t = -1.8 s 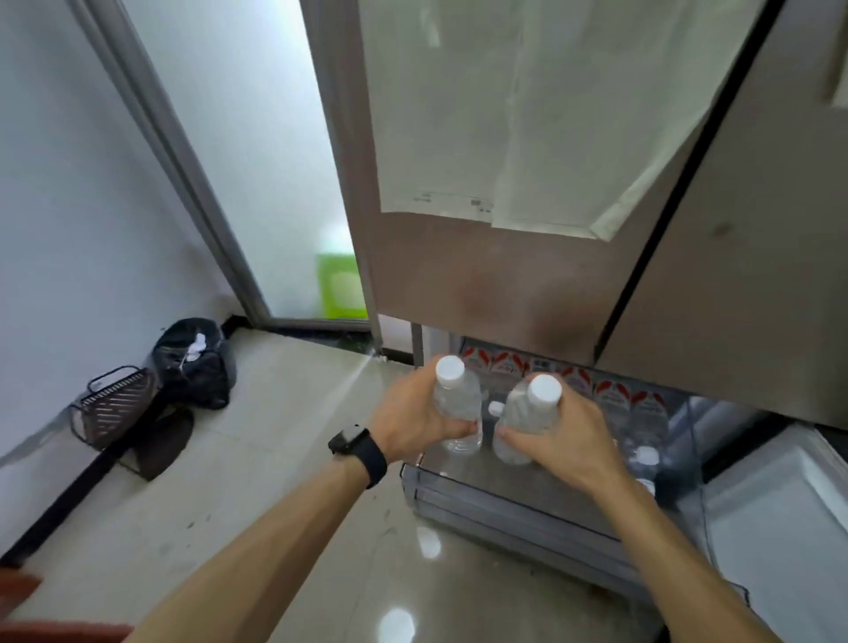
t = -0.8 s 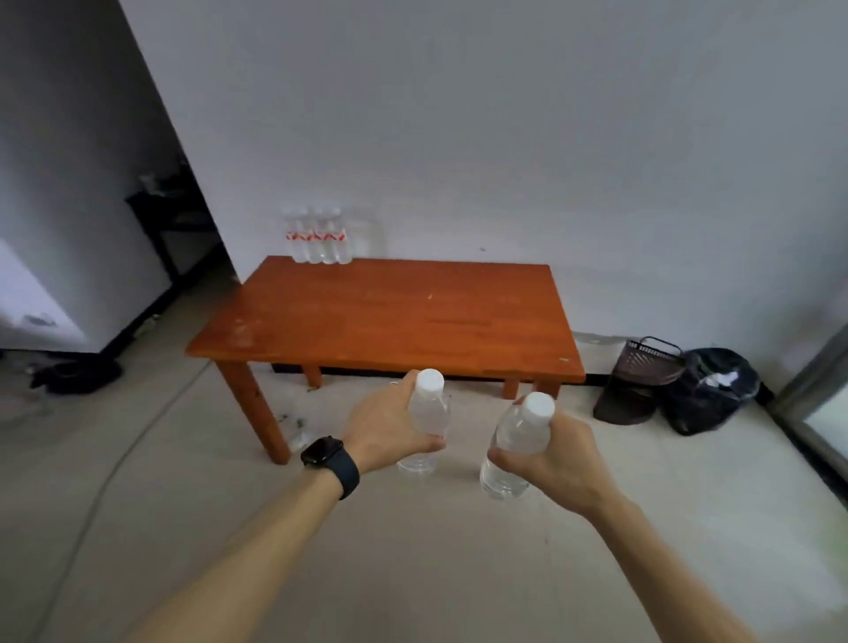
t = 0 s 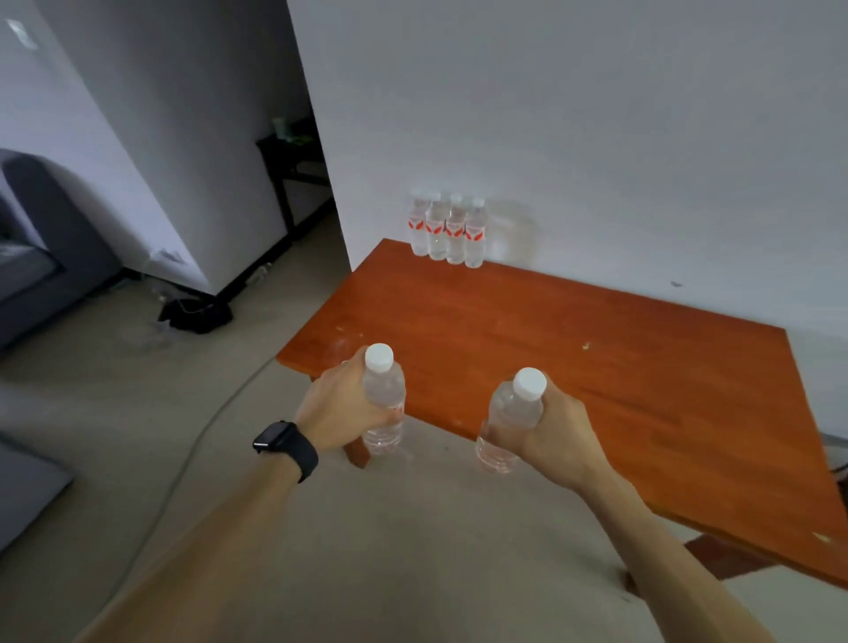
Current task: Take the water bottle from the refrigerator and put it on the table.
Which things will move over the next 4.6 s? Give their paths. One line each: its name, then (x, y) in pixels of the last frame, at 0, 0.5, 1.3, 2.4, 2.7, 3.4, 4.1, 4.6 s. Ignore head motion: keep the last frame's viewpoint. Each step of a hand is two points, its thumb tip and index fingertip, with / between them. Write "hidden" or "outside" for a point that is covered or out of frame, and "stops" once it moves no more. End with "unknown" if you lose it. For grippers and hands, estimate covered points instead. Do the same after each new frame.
clear water bottle with red label: (383, 399) (362, 284) (393, 228) (404, 216) (405, 215) (404, 211) (400, 218) hidden
clear water bottle with red label: (510, 420) (433, 293) (424, 238) (423, 220) (422, 217) (423, 219) (419, 222) hidden
left hand: (401, 407)/(388, 380) (380, 302)/(376, 278) (404, 246)/(401, 232) (411, 236)/(410, 217) (413, 234)/(411, 218) (414, 231)/(411, 218) (428, 294)/(436, 293) (615, 531)/(647, 541)
right hand: (484, 430)/(508, 396) (417, 308)/(448, 284) (412, 257)/(432, 242) (414, 238)/(435, 231) (414, 234)/(437, 226) (412, 236)/(438, 229) (443, 300)/(454, 301) (601, 612)/(639, 625)

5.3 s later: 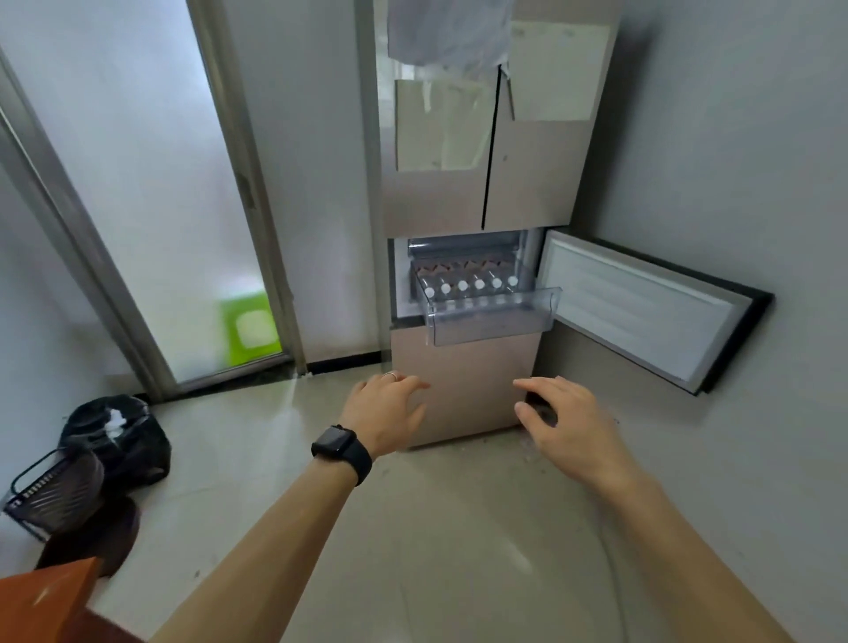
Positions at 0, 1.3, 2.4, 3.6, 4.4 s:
clear water bottle with red label: (425, 281) (425, 281) (434, 277) (463, 279) (462, 283)
clear water bottle with red label: (441, 277) (441, 277) (452, 274) (480, 277) (479, 277)
left hand: (425, 402)/(429, 380) (453, 276)/(449, 275) (440, 275)/(442, 296) (466, 275)/(460, 271) (473, 289)/(462, 280)
right hand: (519, 404)/(514, 383) (466, 274)/(465, 273) (454, 271)/(452, 287) (478, 267)/(482, 267) (470, 283)/(472, 274)

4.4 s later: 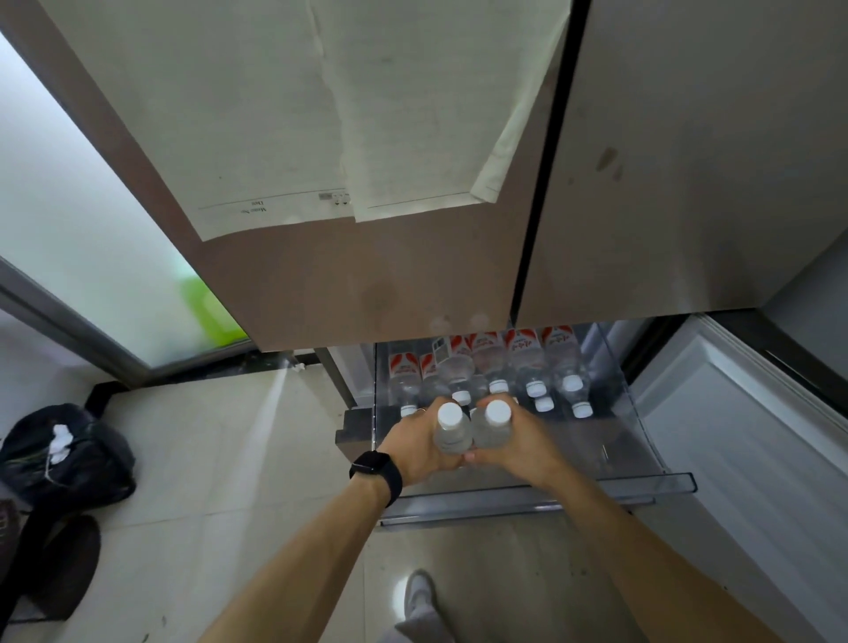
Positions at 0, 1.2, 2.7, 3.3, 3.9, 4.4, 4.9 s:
clear water bottle with red label: (452, 432) outside hidden hidden hidden hidden hidden
clear water bottle with red label: (492, 427) outside hidden hidden hidden hidden hidden
left hand: (471, 458)/(456, 415) outside unknown
right hand: (462, 461)/(477, 417) outside unknown

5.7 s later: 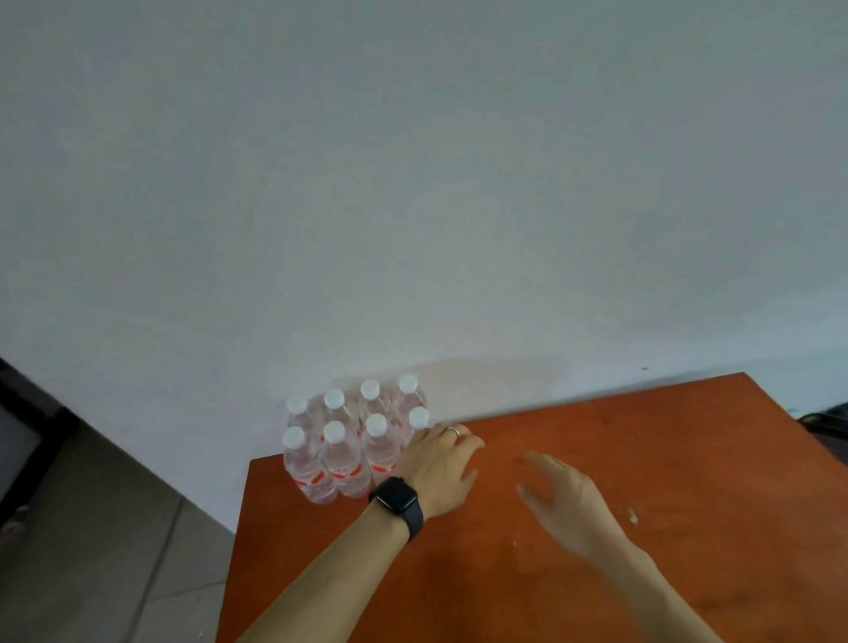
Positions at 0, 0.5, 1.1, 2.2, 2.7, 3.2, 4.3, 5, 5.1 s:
left hand: (476, 462)/(482, 435) outside unknown
right hand: (518, 483)/(518, 449) outside unknown

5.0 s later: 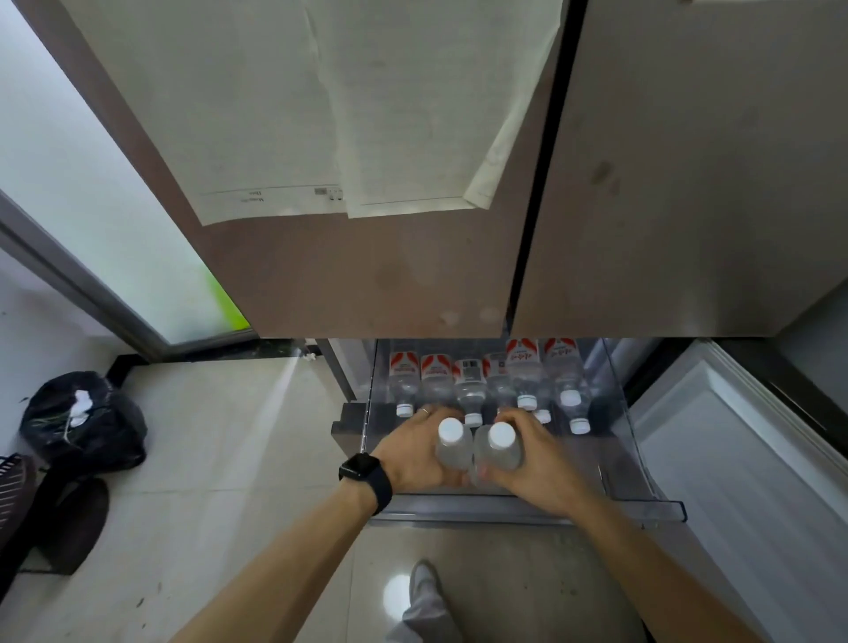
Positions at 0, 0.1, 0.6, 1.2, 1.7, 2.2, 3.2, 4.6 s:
clear water bottle with red label: (453, 448) (451, 449) (455, 438) (213, 526) hidden hidden hidden hidden
clear water bottle with red label: (497, 452) (494, 448) (498, 440) (335, 499) outside hidden hidden hidden
left hand: (472, 475)/(467, 425) (479, 479)/(470, 417) (468, 463)/(463, 422) (255, 548)/(199, 481) unknown
right hand: (475, 471)/(491, 427) (466, 477)/(480, 428) (479, 465)/(490, 433) (311, 554)/(312, 465) outside unknown

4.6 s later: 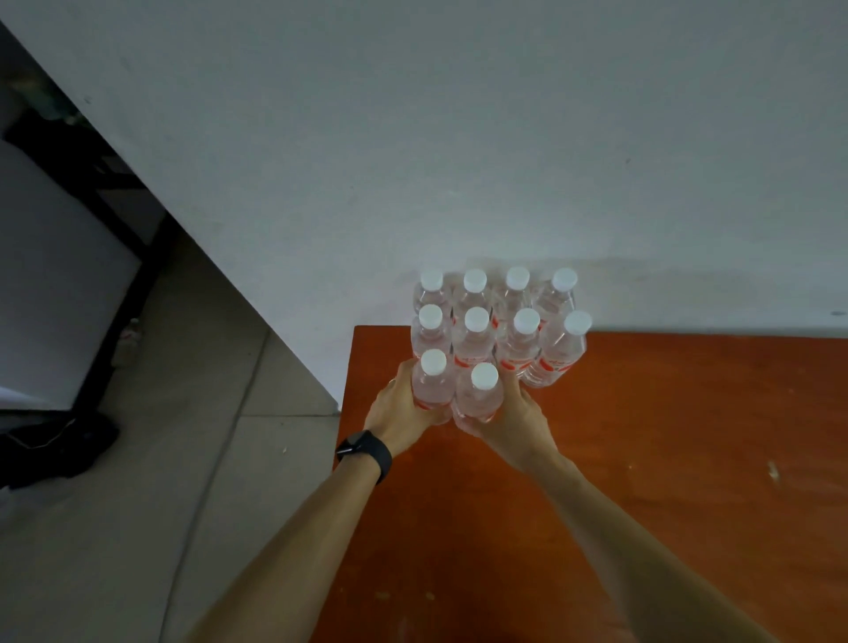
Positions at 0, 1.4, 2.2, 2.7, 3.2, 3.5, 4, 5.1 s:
left hand: (457, 407)/(426, 359) (439, 407)/(408, 378) outside unknown
right hand: (456, 419)/(492, 358) (478, 428)/(499, 377) outside unknown

